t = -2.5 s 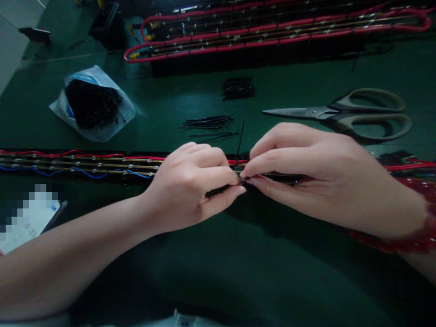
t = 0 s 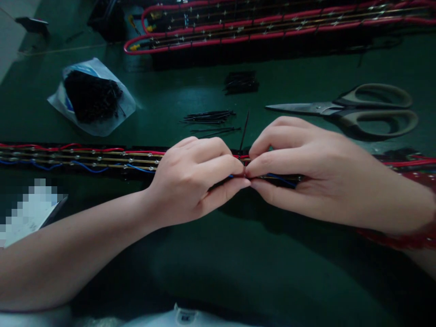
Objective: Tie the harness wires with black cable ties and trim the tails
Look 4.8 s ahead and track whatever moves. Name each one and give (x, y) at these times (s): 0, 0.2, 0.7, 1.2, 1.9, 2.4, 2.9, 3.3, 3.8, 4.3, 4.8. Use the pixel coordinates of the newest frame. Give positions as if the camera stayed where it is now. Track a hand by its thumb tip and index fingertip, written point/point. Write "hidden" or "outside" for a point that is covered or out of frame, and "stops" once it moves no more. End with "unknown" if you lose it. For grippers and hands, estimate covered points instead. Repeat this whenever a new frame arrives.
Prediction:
black cable tie: (246, 175) (245, 175) (246, 177) (247, 178) (247, 175) (245, 182) (243, 183) (243, 186) (242, 189) stops
left hand: (246, 176)/(237, 177) (247, 176)/(240, 174) (239, 174)/(242, 172) (240, 175)/(241, 175) (236, 177)/(239, 181) (243, 192)/(243, 199) (228, 208)/(239, 211) (230, 210)/(244, 214) (236, 223)/(246, 224) (236, 224)/(245, 220) (236, 226)/(242, 218)
right hand: (248, 176)/(247, 184) (251, 176)/(247, 186) (260, 173)/(253, 186) (259, 172)/(250, 185) (256, 170)/(249, 175) (249, 180)/(244, 175) (247, 179)/(242, 175) (246, 178)/(242, 173) (246, 176)/(242, 170) (249, 175)/(243, 171) (251, 173)/(242, 169)

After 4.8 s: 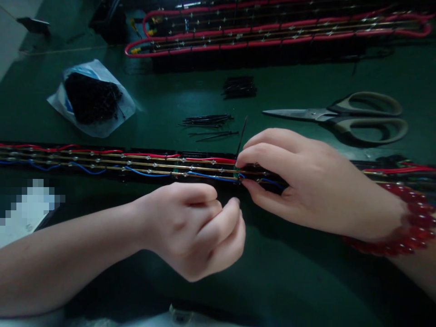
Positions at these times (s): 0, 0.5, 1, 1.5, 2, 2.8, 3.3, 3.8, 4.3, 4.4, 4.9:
black cable tie: (238, 193) (240, 201) (243, 205) stops
black cable tie: hidden hidden hidden (219, 135) (218, 135) (337, 88) (340, 132) (374, 134) hidden (426, 164) (381, 149)
left hand: (231, 229)/(237, 221) (239, 255)/(240, 241) (221, 169)/(220, 173) (209, 144)/(210, 148) (212, 143)/(211, 151) (287, 156)/(304, 127) (286, 150)/(285, 156) (285, 163)/(293, 169) (288, 166)/(300, 170) (289, 166)/(300, 171) (293, 166)/(303, 170)
right hand: (247, 177)/(238, 172) (249, 171)/(237, 159) (248, 167)/(234, 162) (247, 168)/(235, 165) (246, 168)/(235, 167) (341, 75)/(332, 87) (348, 123)/(350, 126) (360, 132)/(365, 137) outside (399, 166)/(413, 177) (366, 142)/(383, 152)

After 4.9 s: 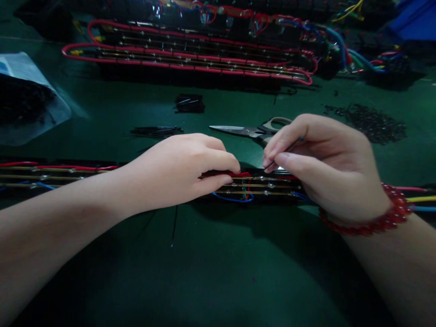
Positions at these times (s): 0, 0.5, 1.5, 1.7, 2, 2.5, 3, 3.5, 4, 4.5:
black cable tie: (278, 158) (265, 174) (249, 188) (247, 187) (247, 187) (251, 184) (255, 173) (255, 173) (253, 172) (251, 175)
left hand: (229, 173)/(238, 176) (228, 172)/(238, 176) (229, 172)/(235, 170) (228, 174)/(239, 169) (228, 183)/(250, 165) (229, 185)/(264, 151) (230, 185)/(253, 176) (229, 182)/(251, 178) (229, 184)/(250, 171) (229, 183)/(252, 172)
right hand: (270, 152)/(275, 160) (265, 171)/(270, 181) (253, 185)/(260, 200) (253, 185)/(257, 198) (252, 184)/(255, 199) (256, 184)/(260, 196) (252, 178)/(272, 188) (252, 175)/(268, 187) (252, 173)/(251, 171) (252, 177)/(251, 176)

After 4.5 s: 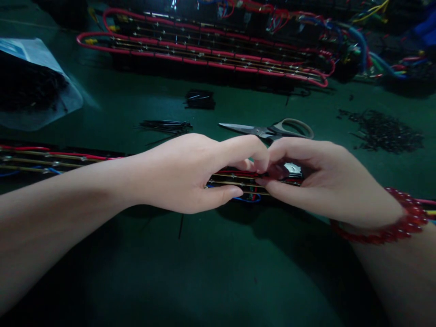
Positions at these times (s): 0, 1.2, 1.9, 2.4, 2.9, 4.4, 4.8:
black cable tie: (260, 175) (258, 176) (259, 179) (259, 179) (259, 179) (261, 162) (262, 162)
left hand: (237, 182)/(262, 172) (236, 185)/(248, 182) (237, 183)/(246, 177) (235, 185)/(241, 184) (237, 181)/(245, 178) (235, 178)/(252, 175) (233, 179)/(251, 175)
right hand: (261, 177)/(261, 177) (259, 177)/(258, 177) (258, 179)/(260, 183) (257, 177)/(256, 179) (257, 175)/(262, 183) (262, 159)/(267, 163) (263, 157)/(269, 159)

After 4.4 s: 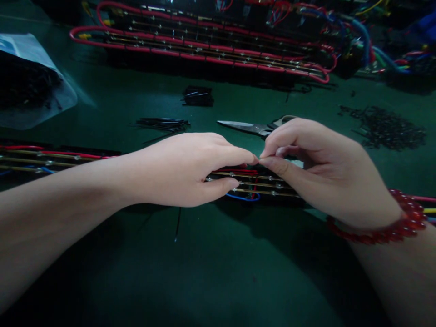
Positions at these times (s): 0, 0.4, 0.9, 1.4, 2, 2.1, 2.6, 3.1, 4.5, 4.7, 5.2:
black cable tie: (260, 161) (261, 160) (265, 155) (265, 155) (264, 156) (264, 154) (264, 156) (265, 153) (264, 144) (262, 149) (257, 157)
left hand: (233, 176)/(251, 173) (232, 177)/(249, 174) (234, 179)/(250, 175) (233, 179)/(245, 178) (234, 180)/(249, 172) (234, 179)/(254, 167) (234, 182)/(251, 178) (233, 182)/(252, 176) (237, 173)/(261, 162) (238, 178)/(256, 172) (239, 179)/(252, 173)
right hand: (261, 157)/(265, 162) (262, 155)/(267, 158) (265, 151)/(270, 151) (267, 146)/(274, 147) (264, 146)/(272, 146) (265, 145)/(272, 145) (268, 144)/(271, 145) (266, 144)/(270, 146) (264, 146)/(263, 146) (261, 150)/(261, 150) (256, 155)/(256, 158)

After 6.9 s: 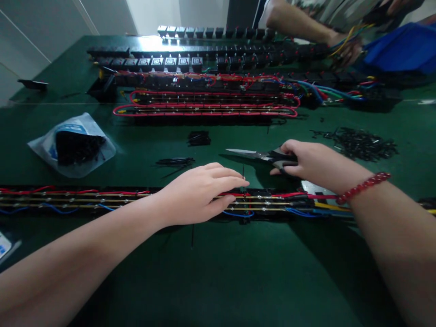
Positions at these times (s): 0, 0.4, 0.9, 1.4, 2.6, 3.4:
grey-handled scissors: (265, 157) (283, 157) (276, 157) (256, 159) stops
black cable tie: hidden hidden hidden (186, 160) (247, 199) (248, 184)
left hand: (232, 190)/(247, 183) (229, 183)/(242, 175) (216, 168)/(227, 160) (180, 157)/(182, 160) (237, 198)/(226, 205) (236, 202)/(240, 207)
right hand: (271, 168)/(278, 159) (278, 183)/(292, 167) (291, 166)/(291, 161) (268, 166)/(263, 157) (249, 208)/(248, 202) (248, 182)/(257, 179)

